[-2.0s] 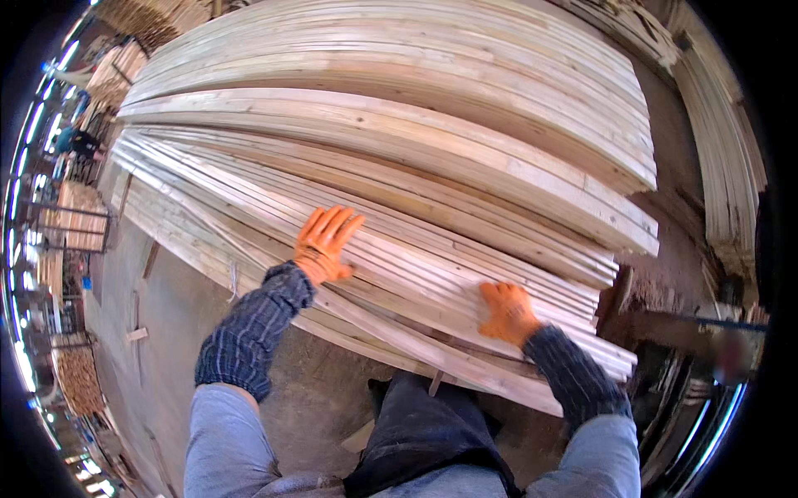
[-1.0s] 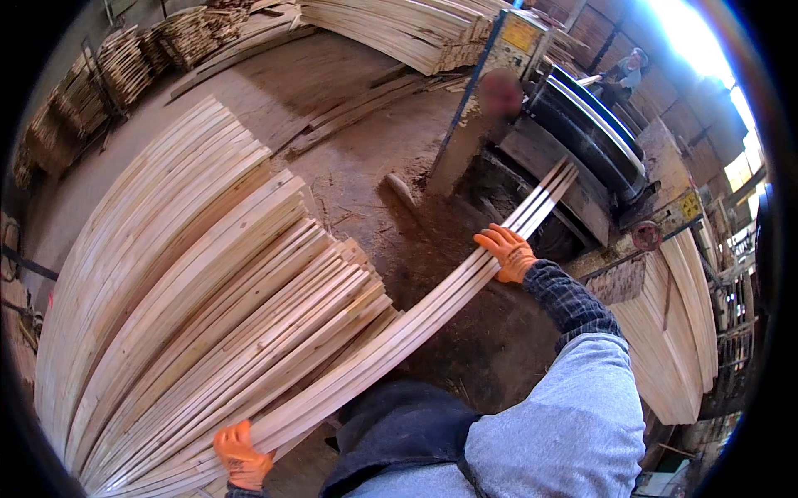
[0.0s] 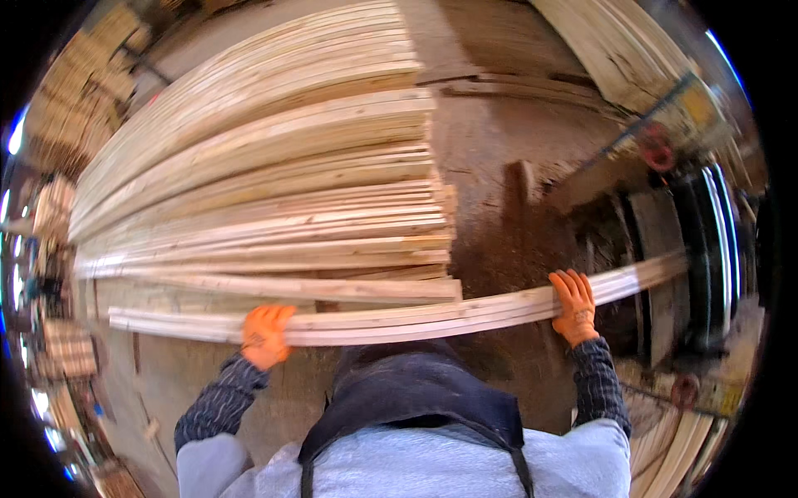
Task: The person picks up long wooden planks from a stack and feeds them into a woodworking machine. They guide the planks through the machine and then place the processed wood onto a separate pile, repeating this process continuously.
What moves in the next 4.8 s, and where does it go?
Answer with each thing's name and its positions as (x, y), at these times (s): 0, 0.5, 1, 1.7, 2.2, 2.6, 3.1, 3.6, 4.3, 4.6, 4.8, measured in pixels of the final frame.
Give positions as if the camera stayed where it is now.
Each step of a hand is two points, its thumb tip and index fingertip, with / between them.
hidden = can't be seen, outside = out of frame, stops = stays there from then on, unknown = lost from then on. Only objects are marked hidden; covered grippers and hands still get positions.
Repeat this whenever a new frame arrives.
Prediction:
bundle of long wooden planks: (418, 322) (347, 339) (309, 339) (425, 298) (515, 271) (551, 274) (506, 225) (506, 225) hidden hidden hidden
bundle of long wooden planks: hidden hidden hidden hidden hidden (260, 244) (260, 244) (220, 249) (203, 258) (190, 256) (230, 254)
left hand: (292, 343)/(290, 309) (334, 359)/(322, 307) (251, 353)/(248, 328) (319, 358)/(318, 319) (418, 332)/(419, 288) (338, 318)/(326, 297) (314, 321)/(306, 307) (289, 337)/(285, 329) (205, 287)/(190, 260) (182, 274)/(174, 243) (191, 285)/(185, 263)
right hand: (556, 314)/(551, 276) (486, 330)/(457, 296) (542, 323)/(534, 286) (418, 349)/(392, 307) (462, 318)/(446, 281) (559, 299)/(550, 262) (333, 267)/(319, 234) (307, 267)/(287, 236) (346, 255)/(332, 222) (495, 254)/(476, 219) (529, 272)/(513, 233)

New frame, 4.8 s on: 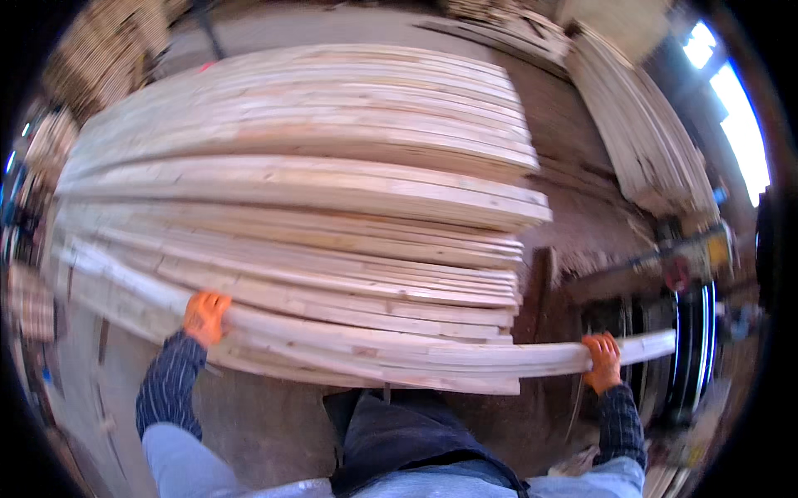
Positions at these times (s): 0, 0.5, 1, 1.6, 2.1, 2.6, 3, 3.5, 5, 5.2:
bundle of long wooden planks: (374, 350) (529, 399) (587, 403) (547, 413) (522, 414) (499, 412) (492, 422) (531, 428) (624, 323) (624, 323)
bundle of long wooden planks: hidden hidden hidden hidden (387, 305) (387, 305) (387, 305) (387, 305) (390, 286) (372, 292)
left hand: (227, 328)/(226, 300) (321, 384)/(324, 359) (492, 407)/(509, 377) (415, 419)/(423, 388) (486, 420)/(502, 382) (379, 416)/(383, 388) (435, 436)/(448, 399) (446, 434)/(458, 401) (384, 400)/(379, 388) (358, 347)/(359, 341)
right hand: (585, 372)/(585, 343) (569, 405)/(577, 366) (559, 400)/(566, 370) (590, 393)/(599, 367) (536, 404)/(530, 377) (578, 393)/(580, 366) (542, 407)/(535, 382) (551, 410)/(529, 383) (498, 319)/(510, 282) (504, 327)/(512, 291)

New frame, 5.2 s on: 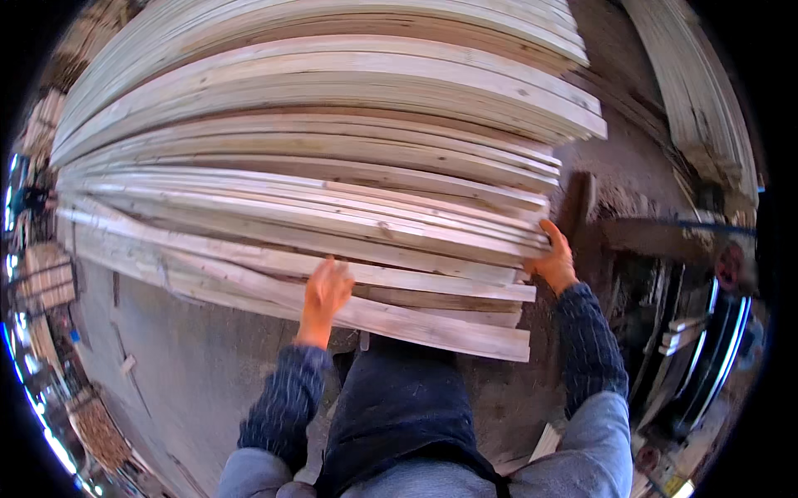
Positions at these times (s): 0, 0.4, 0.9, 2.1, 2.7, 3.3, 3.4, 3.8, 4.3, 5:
bundle of long wooden planks: (337, 209) (269, 234) (199, 270) (340, 343) (554, 396) (511, 402) (503, 414) (446, 427) (394, 403) (430, 429)
left hand: (323, 280)/(330, 270) (297, 217)/(304, 207) (342, 296)/(325, 281) (207, 291)/(197, 262) (363, 374)/(367, 343) (367, 393)/(367, 358) (357, 392)/(353, 363) (441, 408)/(461, 364) (291, 369)/(289, 334) (358, 399)/(362, 365)
right hand: (522, 264)/(538, 217) (539, 286)/(548, 243) (214, 303)/(213, 247) (550, 386)/(544, 352) (600, 385)/(618, 357) (576, 382)/(582, 352) (584, 380)/(598, 351) (506, 397)/(489, 377) (518, 397)/(512, 363) (426, 346)/(408, 310)

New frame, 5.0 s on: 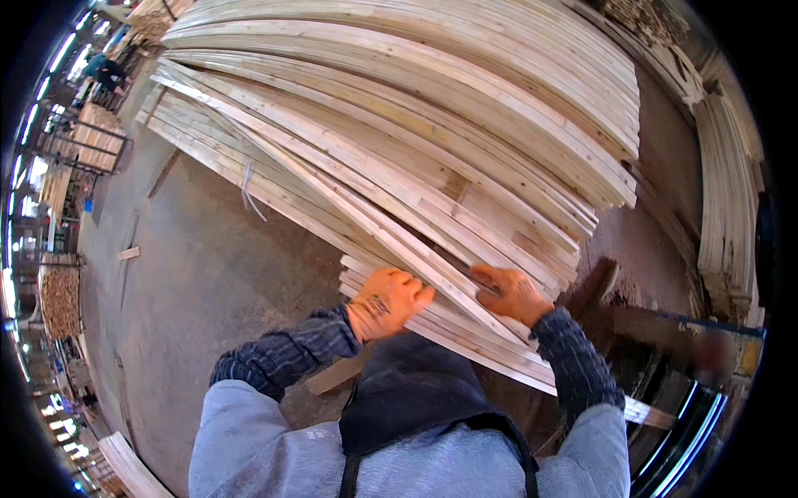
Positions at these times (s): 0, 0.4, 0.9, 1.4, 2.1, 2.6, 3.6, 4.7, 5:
bundle of long wooden planks: (480, 342) (548, 369) hidden hidden hidden hidden hidden hidden hidden
bundle of long wooden planks: (349, 205) (349, 205) (319, 179) (331, 191) (315, 178) (326, 174) (371, 223) (350, 199) (331, 195)
left hand: (406, 325)/(430, 291) (458, 344)/(479, 306) (385, 202)/(362, 223) (378, 226)/(358, 228) (365, 207)/(353, 208) (394, 200)/(383, 199) (368, 233)/(360, 233) (371, 224)/(370, 220) (365, 223)/(367, 221)
right hand: (481, 297)/(476, 268) (440, 250)/(439, 218) (449, 250)/(446, 218) (453, 274)/(447, 254) (450, 311)/(457, 275) (477, 302)/(483, 269) (445, 280)/(459, 255) (456, 289)/(462, 261) (446, 302)/(461, 272)

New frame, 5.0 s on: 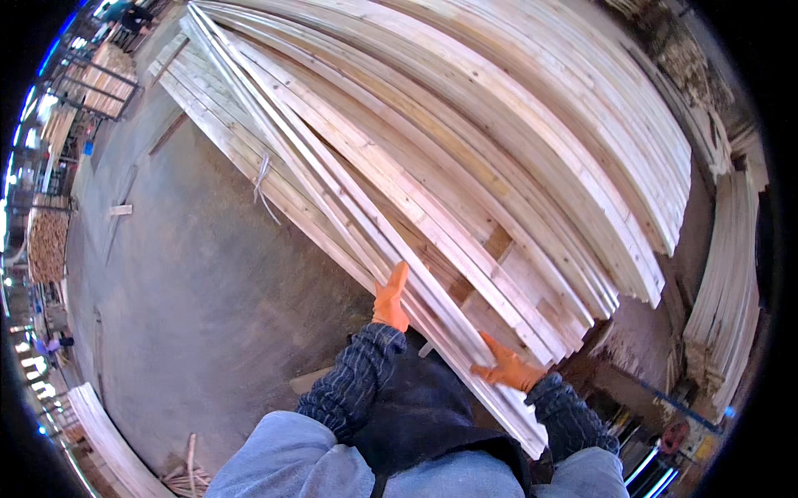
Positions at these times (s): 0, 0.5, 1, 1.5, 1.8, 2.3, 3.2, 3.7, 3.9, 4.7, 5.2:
bundle of long wooden planks: (368, 237) (335, 201) (408, 236) (464, 355) (513, 407) (547, 438) (560, 430) (564, 437) (567, 441) (585, 455) (600, 462)
left hand: (399, 270)/(396, 259) (448, 297)/(435, 276) (426, 303)/(433, 267) (339, 237)/(364, 214) (363, 283)/(393, 254) (478, 403)/(510, 389) (470, 356)/(466, 335) (494, 385)/(493, 364) (489, 379)/(489, 356) (522, 446)/(548, 422) (563, 460)/(585, 440)
right hand: (469, 371)/(485, 334) (362, 275)/(376, 212) (485, 343)/(494, 286) (528, 454)/(548, 418) (549, 457)/(572, 430) (541, 450)/(568, 430) (543, 437)/(564, 419) (525, 427)/(538, 408) (545, 436)/(556, 420) (579, 451)/(591, 442) (592, 463)/(614, 450)

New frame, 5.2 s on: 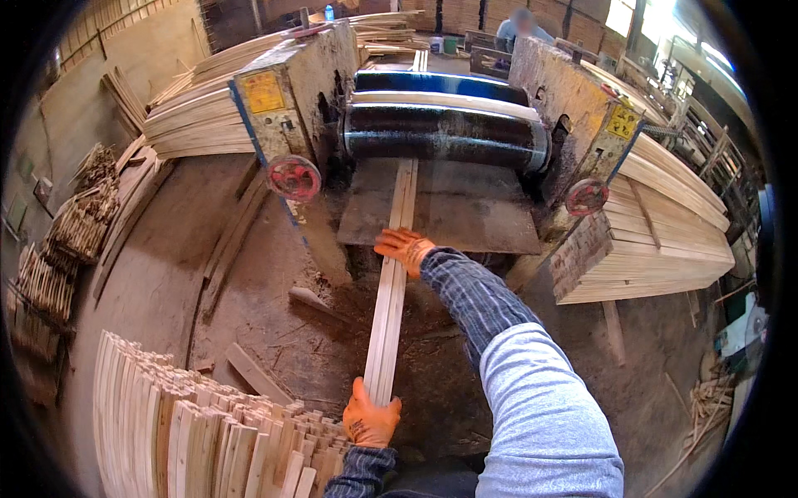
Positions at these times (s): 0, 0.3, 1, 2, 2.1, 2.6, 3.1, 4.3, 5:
bundle of long wooden planks: (393, 280) (395, 222) (389, 190) hidden hidden hidden hidden hidden hidden
left hand: (395, 402)/(358, 382) (394, 350)/(360, 331) (396, 246)/(366, 226) (351, 476)/(329, 474) outside outside outside outside outside
right hand: (412, 264)/(377, 248) (403, 268)/(400, 217) (397, 260)/(398, 214) (431, 212)/(422, 194) (419, 235)/(414, 212) (315, 463)/(287, 449) outside/(212, 491) outside outside

